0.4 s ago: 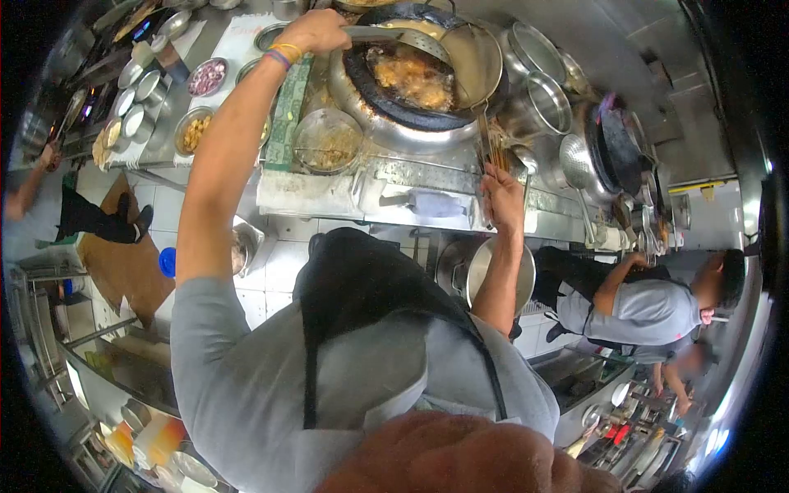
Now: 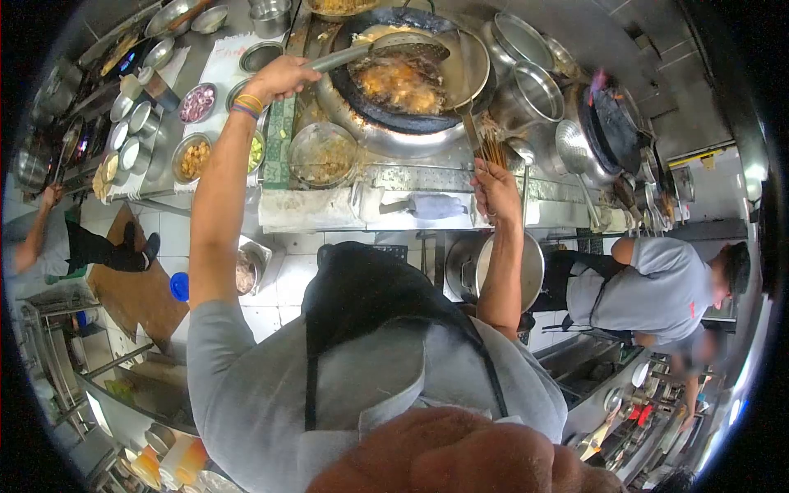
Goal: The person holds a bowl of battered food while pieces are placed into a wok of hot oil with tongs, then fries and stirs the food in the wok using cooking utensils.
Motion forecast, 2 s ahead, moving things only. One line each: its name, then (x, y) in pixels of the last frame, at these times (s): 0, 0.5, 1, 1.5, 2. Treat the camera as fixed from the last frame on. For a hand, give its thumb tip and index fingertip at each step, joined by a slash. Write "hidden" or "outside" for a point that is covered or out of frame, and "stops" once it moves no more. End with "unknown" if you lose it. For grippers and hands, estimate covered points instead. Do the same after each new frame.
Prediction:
perforated metal skimmer: (392, 46) (380, 51) (400, 77) (387, 84) (390, 85)
wire mesh strainer with long handle: (461, 74) (464, 70) (460, 63) (499, 38) (481, 24)
left hand: (319, 76)/(315, 75) (307, 100)/(303, 103) (324, 121)/(322, 97) (312, 138)/(312, 110) (274, 196)/(268, 187)
right hand: (480, 172)/(476, 161) (490, 182)/(487, 169) (480, 173)/(479, 161) (505, 167)/(505, 153) (488, 137)/(487, 126)

